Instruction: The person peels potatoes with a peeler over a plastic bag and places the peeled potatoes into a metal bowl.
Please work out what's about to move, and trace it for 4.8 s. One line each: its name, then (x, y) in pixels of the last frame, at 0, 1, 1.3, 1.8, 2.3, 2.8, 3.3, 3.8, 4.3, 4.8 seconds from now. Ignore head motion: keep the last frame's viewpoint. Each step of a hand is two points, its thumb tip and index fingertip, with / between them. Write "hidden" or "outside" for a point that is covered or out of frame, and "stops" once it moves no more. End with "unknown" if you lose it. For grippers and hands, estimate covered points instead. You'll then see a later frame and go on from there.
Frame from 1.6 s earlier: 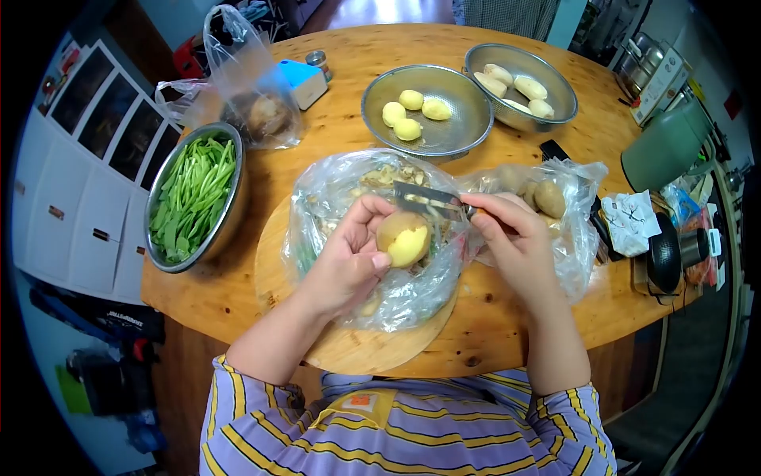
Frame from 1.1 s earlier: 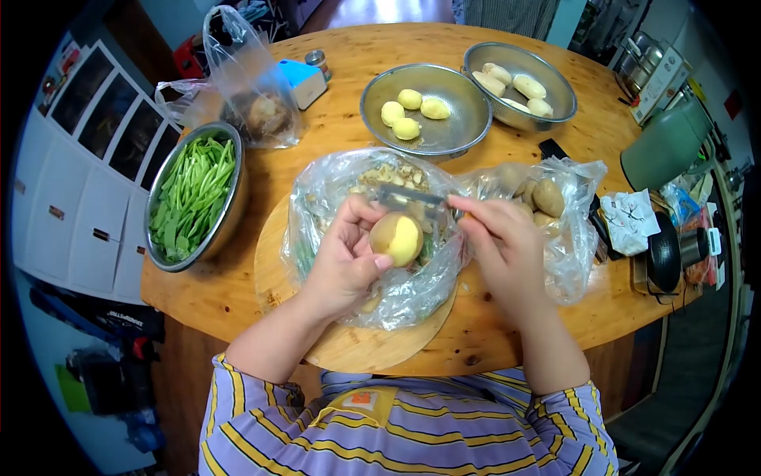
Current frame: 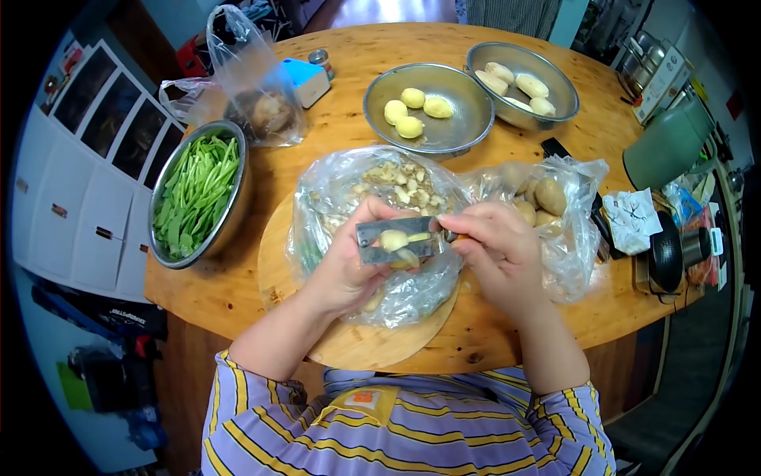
partly peeled potato: (401, 242) (401, 233) (402, 249) (397, 229) (390, 225) (397, 222) (400, 234) (405, 242) (411, 248) (398, 234)
metal peeler with orange handle: (410, 237) (409, 238) (424, 206) (406, 238) (435, 197) (405, 237) (433, 198) (423, 218) (413, 228) (427, 211)
left hand: (385, 256)/(395, 216) (363, 236)/(400, 205) (371, 246)/(407, 219) (385, 234)/(393, 213) (384, 232)/(391, 197) (407, 257)/(405, 201) (404, 251)/(399, 210) (411, 255)/(394, 213) (412, 264)/(399, 224) (390, 236)/(398, 196)
right hand: (454, 242)/(443, 219) (446, 249)/(442, 223) (460, 222)/(457, 197) (448, 247)/(443, 225) (467, 218)/(462, 195) (448, 248)/(441, 224) (469, 218)/(463, 198) (460, 228)/(455, 206) (456, 239)/(446, 214) (465, 224)/(459, 202)

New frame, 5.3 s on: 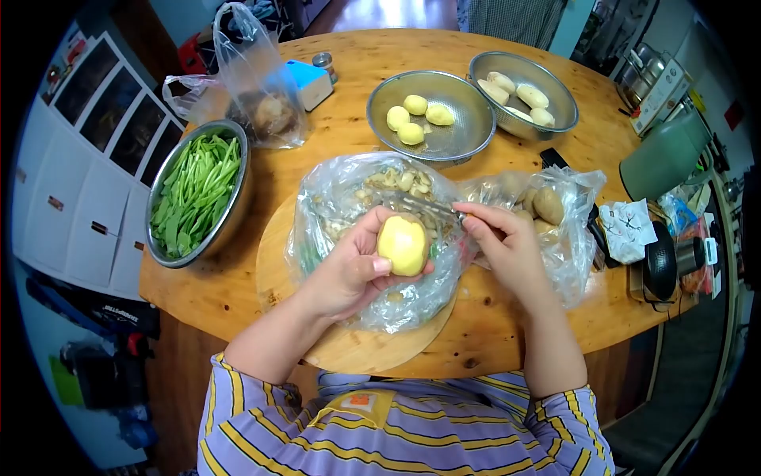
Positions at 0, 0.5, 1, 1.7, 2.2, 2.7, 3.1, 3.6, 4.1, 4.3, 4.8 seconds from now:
partly peeled potato: (403, 244) (411, 254) (410, 251) (405, 248) (402, 246) (396, 229) (398, 234) (398, 233) (394, 230) (397, 242) (402, 250)
metal peeler with orange handle: (432, 208) (434, 213) (416, 241) (439, 210) (422, 228) (409, 242) (412, 239) (430, 216) (436, 204) (426, 219) (442, 202)
left hand: (388, 259)/(410, 218) (396, 274)/(401, 225) (408, 265)/(411, 222) (402, 264)/(391, 223) (405, 269)/(382, 225) (382, 232)/(392, 217) (375, 235)/(405, 218) (384, 225)/(410, 214) (370, 236)/(393, 199) (381, 243)/(391, 206) (385, 260)/(396, 216)
right hand: (468, 226)/(460, 208) (467, 230)/(459, 211) (455, 252)/(450, 229) (476, 230)/(468, 211) (462, 242)/(458, 218) (446, 252)/(443, 230) (449, 249)/(446, 225) (462, 230)/(451, 216) (469, 223)/(459, 206) (465, 232)/(462, 211) (475, 219)/(463, 207)

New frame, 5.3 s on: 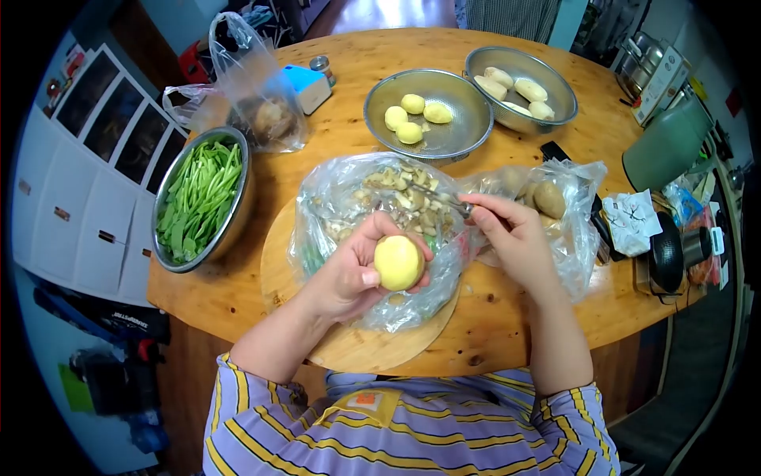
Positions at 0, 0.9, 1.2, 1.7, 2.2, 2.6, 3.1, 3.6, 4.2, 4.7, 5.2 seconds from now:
partly peeled potato: (398, 262) (395, 246) (400, 242) (403, 257) (402, 242) (402, 242) (385, 256) (393, 238) (391, 233) (387, 236) (396, 238)
metal peeler with orange handle: (444, 199) (434, 205) (403, 249) (418, 228) (402, 252) (402, 251) (423, 210) (398, 251) (426, 215) (433, 211) (395, 244)
left hand: (369, 275)/(397, 240) (368, 253)/(393, 210) (366, 248)/(403, 221) (372, 246)/(408, 223) (371, 246)/(397, 225) (366, 247)/(395, 225) (351, 256)/(386, 217) (383, 245)/(387, 217) (375, 227)/(386, 213) (363, 237)/(385, 204) (380, 256)/(386, 217)
right hand: (471, 216)/(461, 201) (465, 223)/(455, 206) (442, 258)/(437, 230) (450, 244)/(451, 217) (440, 261)/(439, 233) (440, 260)/(440, 231) (457, 223)/(449, 212) (439, 257)/(436, 234) (460, 229)/(451, 211) (469, 223)/(459, 206) (437, 254)/(435, 229)

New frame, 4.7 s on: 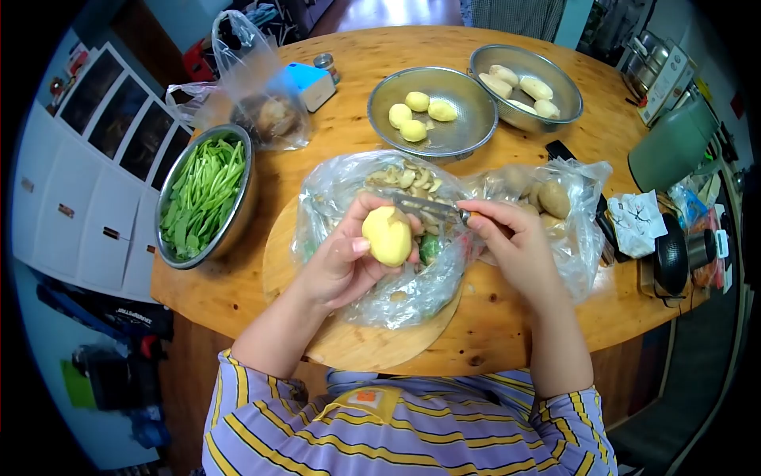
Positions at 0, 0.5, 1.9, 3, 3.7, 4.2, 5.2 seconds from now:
partly peeled potato: (388, 234) (397, 237) (400, 226) (397, 240) (397, 242) (401, 245) (396, 233)
metal peeler with orange handle: (435, 209) (396, 243) (403, 233) (420, 219) (412, 226) (410, 232) (395, 245)
left hand: (363, 235)/(387, 202) (379, 255)/(387, 215) (400, 248)/(390, 201) (396, 251)/(382, 208) (403, 265)/(374, 219) (403, 270)/(375, 225) (385, 270)/(376, 213)
right hand: (472, 222)/(462, 205) (438, 253)/(437, 228) (442, 248)/(441, 222) (455, 231)/(452, 207) (454, 240)/(450, 214) (451, 240)/(447, 217) (437, 256)/(432, 235)

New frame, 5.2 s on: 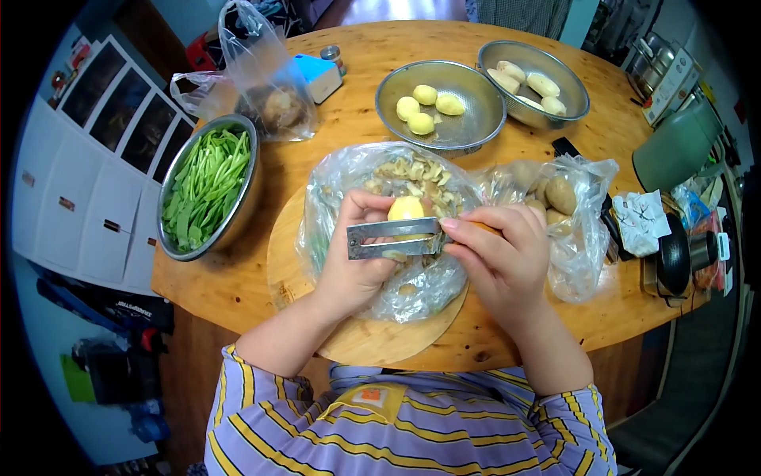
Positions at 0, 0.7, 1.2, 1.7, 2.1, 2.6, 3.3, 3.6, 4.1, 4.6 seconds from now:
partly peeled potato: (408, 224) (415, 239) (406, 223) (406, 237) (400, 213) (400, 219) (411, 237) (410, 233) (416, 249) (415, 243)
metal peeler with orange handle: (407, 237) (424, 224) (410, 232) (447, 193) (425, 220) (424, 222) (425, 218) (424, 222) (449, 197) (442, 200)
left hand: (398, 261)/(387, 204) (408, 254)/(391, 205) (398, 238)/(391, 199) (392, 250)/(393, 210) (390, 224)/(390, 192) (387, 232)/(384, 201) (405, 247)/(397, 208) (398, 241)/(390, 207) (401, 270)/(404, 216) (410, 270)/(396, 215)
right hand: (448, 248)/(446, 226) (466, 233)/(461, 208) (450, 244)/(449, 220) (483, 208)/(473, 192) (463, 233)/(461, 209) (461, 236)/(465, 212) (467, 226)/(464, 203) (465, 230)/(463, 206) (483, 211)/(472, 197) (482, 213)/(475, 195)

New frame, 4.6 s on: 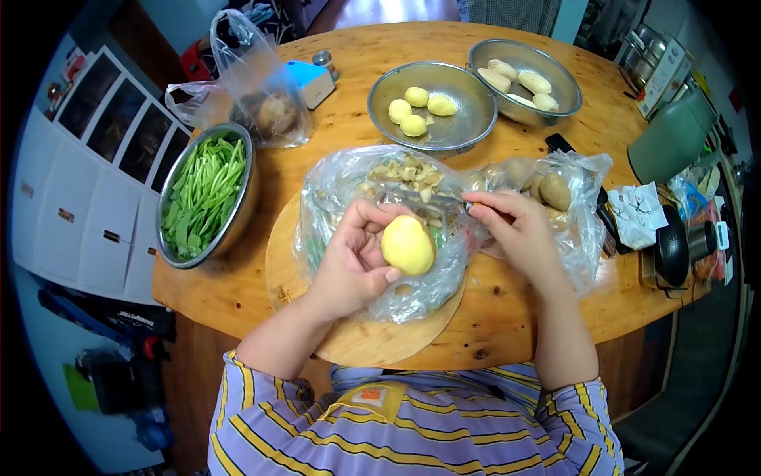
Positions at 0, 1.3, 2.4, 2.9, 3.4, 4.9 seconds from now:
partly peeled potato: (408, 244) (396, 219) (400, 226) (396, 240) (397, 234) (395, 231)
metal peeler with orange handle: (435, 201) (412, 224) (398, 235) (415, 227) (430, 209) (409, 226)
left hand: (403, 270)/(389, 217) (381, 237)/(380, 199) (387, 254)/(389, 201) (390, 256)/(386, 204) (388, 246)/(399, 211) (377, 244)/(390, 205)
right hand: (474, 212)/(467, 195) (448, 239)/(448, 211) (440, 248)/(440, 222) (455, 235)/(454, 210) (468, 216)/(460, 200) (450, 239)/(450, 214)

